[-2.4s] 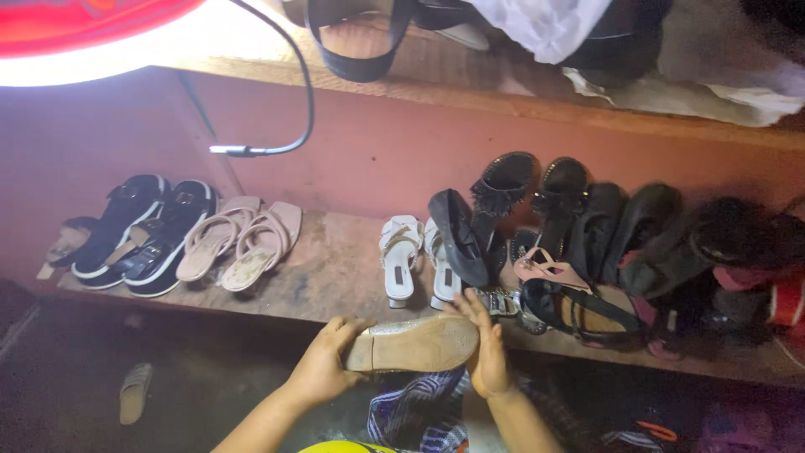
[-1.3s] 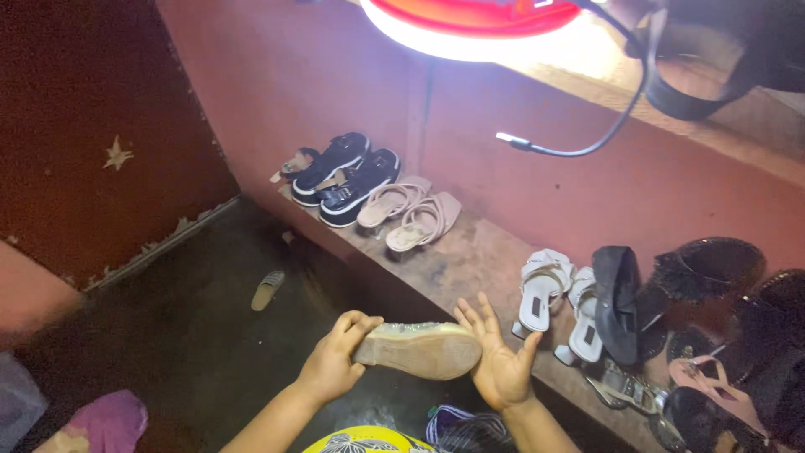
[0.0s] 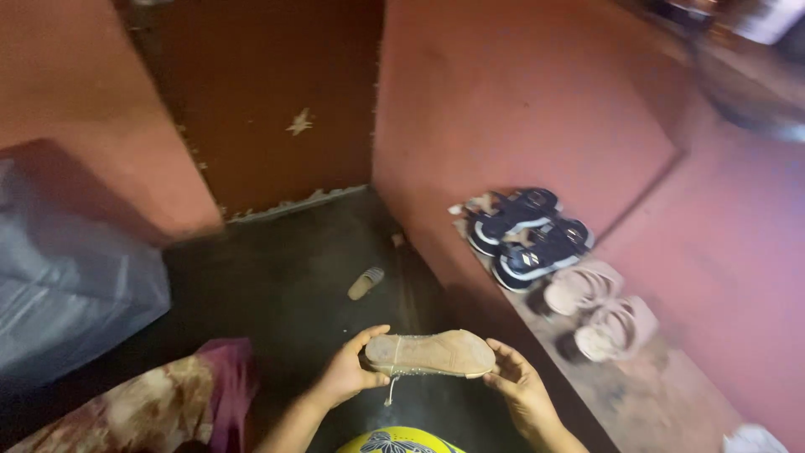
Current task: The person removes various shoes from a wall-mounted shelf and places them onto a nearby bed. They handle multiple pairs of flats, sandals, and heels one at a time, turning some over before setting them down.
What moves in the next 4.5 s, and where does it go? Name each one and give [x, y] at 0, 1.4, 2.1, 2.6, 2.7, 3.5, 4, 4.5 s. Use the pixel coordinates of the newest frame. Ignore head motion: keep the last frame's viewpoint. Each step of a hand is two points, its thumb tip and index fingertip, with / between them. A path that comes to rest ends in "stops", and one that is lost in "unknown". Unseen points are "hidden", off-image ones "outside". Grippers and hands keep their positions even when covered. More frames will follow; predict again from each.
beige sparkly flat shoe: [428, 354] outside outside outside outside hidden hidden hidden
left hand: [385, 383]/[388, 328] outside outside outside outside [197, 381]/[210, 376] [386, 308]/[395, 309] [730, 432]/[723, 432]
right hand: [486, 378]/[488, 343] [302, 380]/[286, 381] [284, 427]/[274, 427] [292, 420]/[289, 419] [295, 410]/[291, 408] [350, 357]/[336, 341] [509, 362]/[496, 337] outside

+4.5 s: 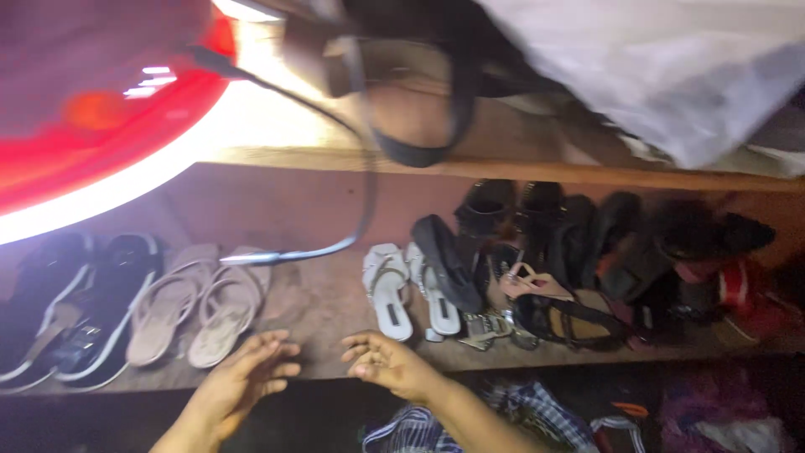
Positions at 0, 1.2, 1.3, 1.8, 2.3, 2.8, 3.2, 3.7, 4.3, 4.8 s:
dark grey cross-strap flat shoe: [445, 262] [445, 275] [445, 284] [443, 322] [440, 318] [427, 323] [421, 334] [438, 361] outside outside
left hand: [270, 346]/[284, 338] [447, 322]/[445, 315] [449, 322]/[444, 314] [443, 319]/[432, 298] [438, 336]/[420, 301] [405, 345]/[393, 321] [398, 373]/[395, 316] [408, 379]/[410, 350] [403, 452]/outside outside
right hand: [358, 371]/[345, 345] [484, 319]/[497, 298] [490, 332]/[501, 307] [521, 346]/[518, 327] [522, 329]/[524, 301] [498, 320]/[493, 290] [520, 353]/[496, 300] [523, 385]/[520, 356] outside outside

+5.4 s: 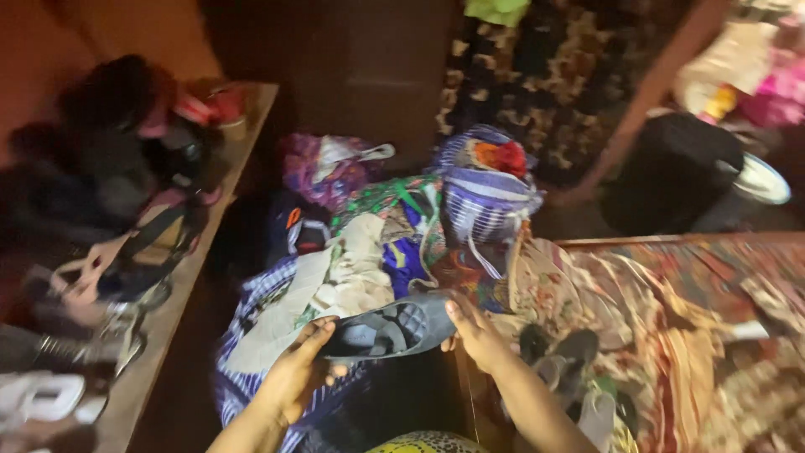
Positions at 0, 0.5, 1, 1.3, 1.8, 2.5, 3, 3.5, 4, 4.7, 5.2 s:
dark grey cross-strap flat shoe: [387, 330] [431, 410] outside outside outside outside outside hidden hidden hidden hidden
left hand: [327, 326]/[338, 322] [388, 360]/[392, 363] outside outside outside outside outside [536, 450]/[540, 417] [381, 347]/[391, 335] [223, 267]/[236, 258] [198, 241]/[207, 234]
right hand: [452, 304]/[437, 298] [503, 437]/[491, 418] outside outside outside outside outside outside [552, 427]/[528, 415] [457, 280]/[441, 281] [384, 216]/[372, 223]

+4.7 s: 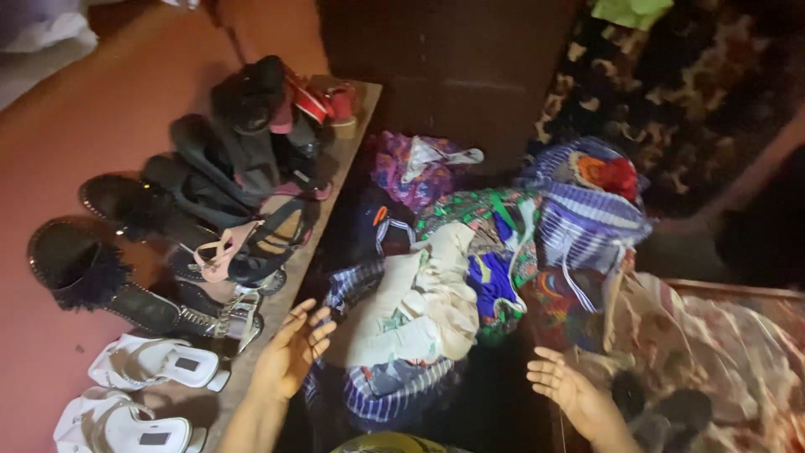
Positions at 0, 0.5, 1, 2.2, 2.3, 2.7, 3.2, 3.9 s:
black flat shoe with tan insole: [270, 242] [270, 242] [270, 242] [298, 246] [300, 253] [314, 258] [330, 260] [382, 314]
left hand: [300, 317]/[313, 303] [278, 287]/[287, 275] [293, 277]/[291, 269] [331, 256]/[319, 260] [330, 254]/[324, 255] [330, 256]/[323, 252] [339, 259]/[333, 254] [377, 327]/[378, 314]
right hand: [563, 363]/[537, 355] [476, 267]/[459, 272] [362, 248]/[354, 244] [331, 235]/[324, 233] [343, 244]/[329, 243] [363, 270]/[349, 259] [375, 258]/[364, 260] [415, 352]/[407, 336]

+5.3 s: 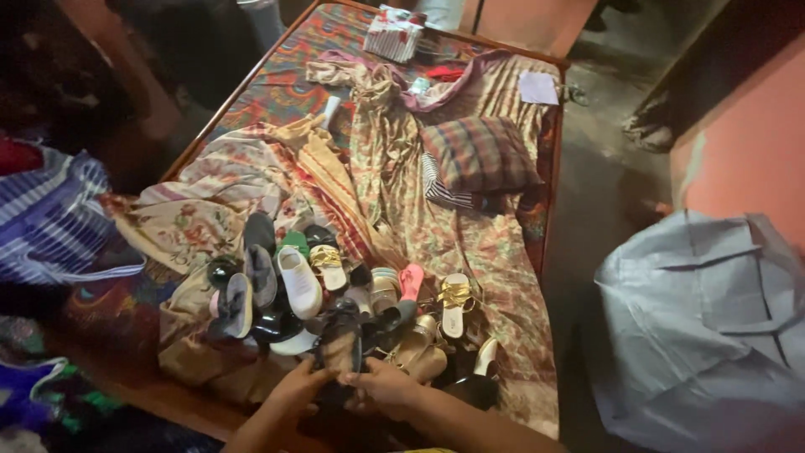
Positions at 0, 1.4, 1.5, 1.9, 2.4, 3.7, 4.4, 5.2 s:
black flat shoe with tan insole: [338, 352] [366, 313] [355, 302] [312, 269] hidden hidden hidden hidden
left hand: [333, 370]/[326, 366] [356, 324]/[360, 316] [340, 313]/[341, 307] [242, 281]/[248, 269] [135, 320]/[140, 306] outside outside unknown
right hand: [344, 375]/[343, 376] [377, 324]/[374, 327] [362, 313]/[356, 318] [288, 281]/[282, 292] [202, 307]/[195, 313] outside outside unknown

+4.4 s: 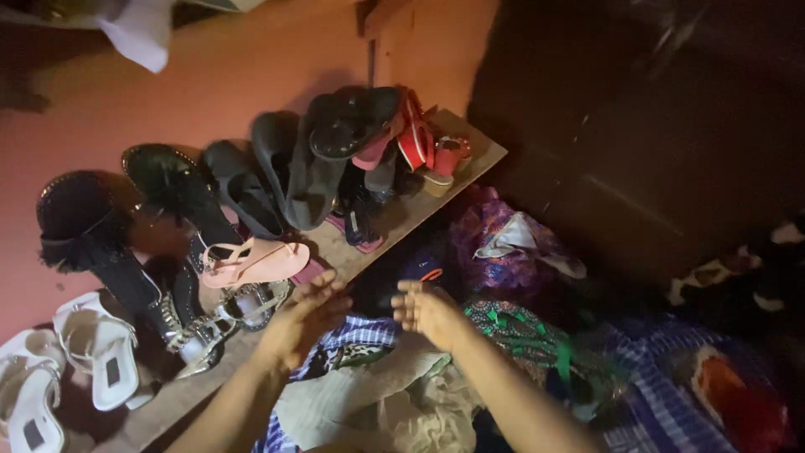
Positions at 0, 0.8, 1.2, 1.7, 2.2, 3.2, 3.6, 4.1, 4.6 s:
glossy black T-strap shoe: [353, 121] [353, 121] [365, 126] [379, 153] [395, 232] [391, 363] outside outside outside
left hand: [321, 292]/[332, 278] [377, 186]/[372, 168] [364, 200]/[360, 184] [371, 196]/[366, 186] [373, 237]/[389, 256] [366, 354]/[369, 343] outside/[387, 425] outside outside
right hand: [415, 294]/[403, 286] [386, 134]/[404, 93] [386, 137]/[391, 124] [407, 160]/[411, 158] [457, 258]/[461, 230] [398, 443]/[401, 415] outside outside unknown

